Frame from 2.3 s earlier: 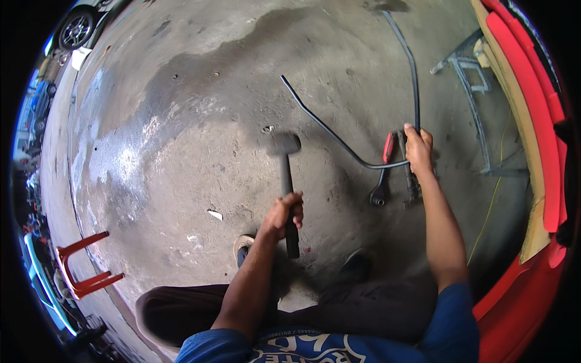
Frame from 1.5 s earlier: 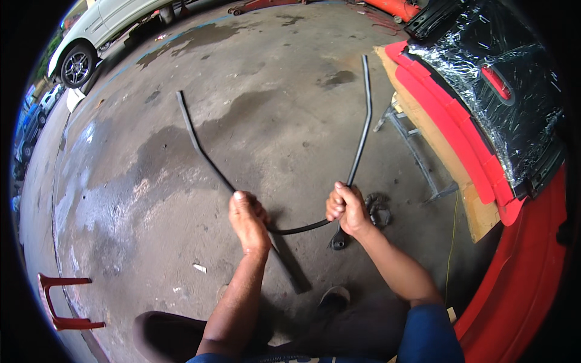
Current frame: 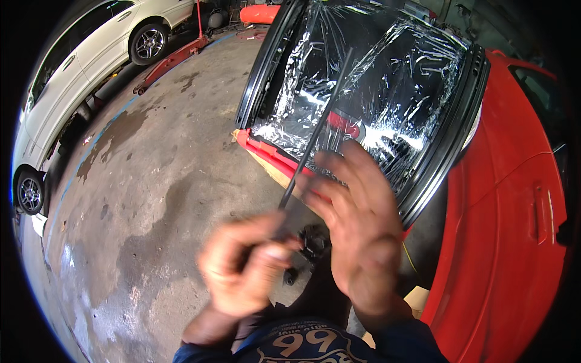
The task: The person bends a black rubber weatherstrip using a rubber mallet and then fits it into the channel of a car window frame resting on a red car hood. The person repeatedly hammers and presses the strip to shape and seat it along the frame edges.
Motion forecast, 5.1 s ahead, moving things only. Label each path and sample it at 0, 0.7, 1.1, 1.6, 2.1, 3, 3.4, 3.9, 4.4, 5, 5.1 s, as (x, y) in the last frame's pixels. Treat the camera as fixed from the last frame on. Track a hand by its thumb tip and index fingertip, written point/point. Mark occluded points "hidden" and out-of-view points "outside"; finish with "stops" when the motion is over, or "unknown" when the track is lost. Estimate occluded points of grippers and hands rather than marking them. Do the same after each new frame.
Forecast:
black U-shaped weatherstrip: (272, 238) (284, 237) (276, 217) (279, 225) (285, 229) (277, 227) (282, 230) (281, 226) (280, 224) (276, 218) (277, 218)
left hand: (284, 245)/(275, 213) (269, 147)/(276, 165) (254, 137)/(260, 155) (263, 140)/(266, 161) (272, 142)/(276, 165) (269, 142)/(270, 164) (273, 143)/(276, 165) (271, 139)/(276, 161) (272, 140)/(276, 160) (262, 141)/(271, 152) (258, 141)/(261, 139)
right hand: (385, 244)/(349, 156) (441, 185)/(410, 173) (394, 183)/(372, 173) (404, 194)/(386, 187) (410, 201)/(393, 193) (406, 205)/(390, 203) (407, 204)/(392, 203) (408, 204)/(392, 203) (410, 198)/(392, 199) (399, 194)/(378, 197) (395, 194)/(377, 197)

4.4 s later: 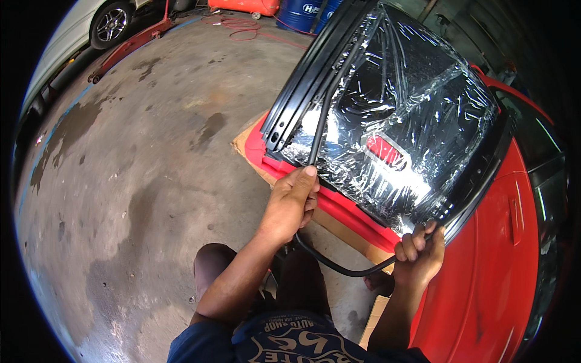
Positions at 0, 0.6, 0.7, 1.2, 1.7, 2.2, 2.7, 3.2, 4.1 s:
black U-shaped weatherstrip: (329, 264) (331, 262) (336, 263) (331, 264) (341, 263) (338, 271) (364, 276) (363, 273) (372, 265)
black metal frame rail: (486, 172) (486, 172) (486, 172) (486, 172) (486, 172) (482, 178) (482, 181) (475, 182) (472, 178)
left hand: (311, 165)/(314, 189) (299, 166)/(303, 177) (300, 168)/(294, 162) (451, 230)/(444, 199) (457, 207)/(446, 198) (456, 207)/(446, 203) (458, 202)/(445, 197) (455, 193)/(442, 196) (448, 185)/(438, 195)
right hand: (447, 228)/(432, 229) (440, 226)/(422, 228) (437, 226)/(420, 228) (412, 230)/(412, 217) (485, 229)/(493, 200) (487, 177)/(488, 142) (485, 165)/(486, 145) (480, 156)/(483, 142) (475, 152)/(480, 140)

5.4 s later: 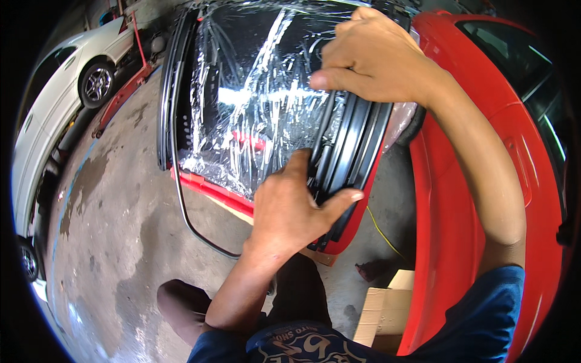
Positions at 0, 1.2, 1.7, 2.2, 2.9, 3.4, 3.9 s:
black U-shaped weatherstrip: (218, 249) (223, 259) (218, 260) (220, 258) (234, 252) stops
black metal frame rail: (361, 127) (356, 139) (359, 131) (370, 140) (385, 125) stops
left hand: (355, 195)/(310, 163) (301, 170)/(302, 194) (344, 223)/(294, 192) (263, 241)/(250, 244) (192, 218)/(188, 217) (198, 217)/(213, 212) (199, 217)/(211, 216)
right hand: (319, 82)/(347, 77) (319, 98)/(344, 93) (321, 99)/(343, 94) (331, 96)/(341, 88) outside outside outside

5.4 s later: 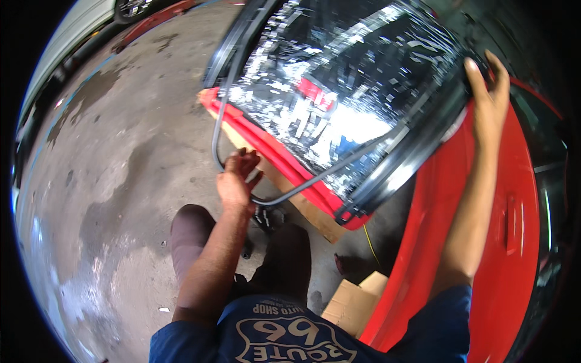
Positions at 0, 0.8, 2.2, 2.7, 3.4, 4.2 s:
black metal frame rail: (422, 141) (432, 135) (432, 135) (432, 135) (432, 135) (434, 129)
black metal frame rail: (231, 36) (231, 36) (259, 22) (259, 30) (257, 36) (279, 24)
left hand: (236, 154)/(246, 149) (240, 152)/(253, 156) (211, 88)/(216, 102) outside outside (287, 19)/(262, 6)
right hand: (468, 60)/(485, 52) (240, 168)/(243, 156) (244, 188)/(250, 162) (245, 179)/(248, 175) (239, 185)/(245, 159) (420, 113)/(466, 118)

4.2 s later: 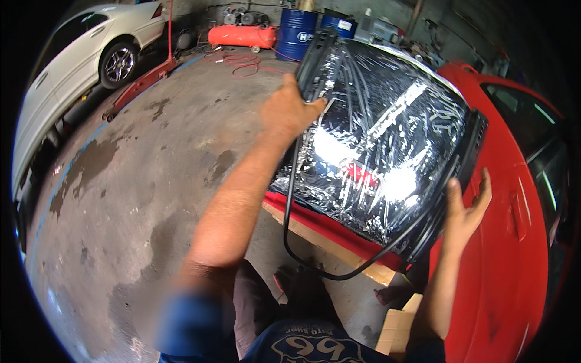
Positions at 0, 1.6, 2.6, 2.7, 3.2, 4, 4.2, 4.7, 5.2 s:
black rubber mallet: hidden hidden hidden hidden (231, 350) (202, 316) (199, 274) (406, 212) (410, 218)
black metal frame rail: (457, 186) (460, 199) hidden hidden (462, 200) (449, 202) (447, 192) (444, 189) (441, 194)
black metal frame rail: (295, 95) (284, 106) stops
left hand: (322, 102)/(291, 86) (274, 239)/(281, 243) (283, 271)/(285, 272) (298, 276)/(301, 276) outside/(230, 358) (202, 302)/(201, 297) (201, 265)/(201, 246) (424, 190)/(420, 186) (428, 195)/(426, 189)
right hand: (448, 181)/(477, 172) (502, 169)/(483, 157) unknown

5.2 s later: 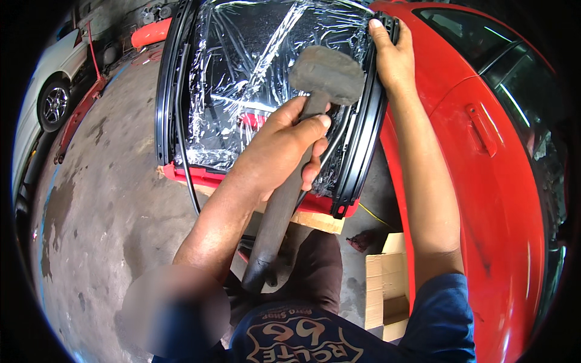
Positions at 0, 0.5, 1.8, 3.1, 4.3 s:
black rubber mallet: (301, 150) (246, 113) (123, 220) hidden hidden
black U-shaped weatherstrip: (238, 251) (238, 251) (238, 251) (240, 233) (243, 233)
black metal frame rail: (368, 118) (367, 125) (360, 133) (375, 120) (369, 120)
left hand: (325, 117)/(329, 113) (239, 131)/(258, 85) (115, 196)/(126, 206) (209, 190)/(203, 185) (210, 202)/(218, 195)
right hand: (371, 21)/(391, 20) (352, 61)/(343, 25) (358, 50)/(360, 9) (363, 52)/(400, 39) (366, 47)/(391, 23)

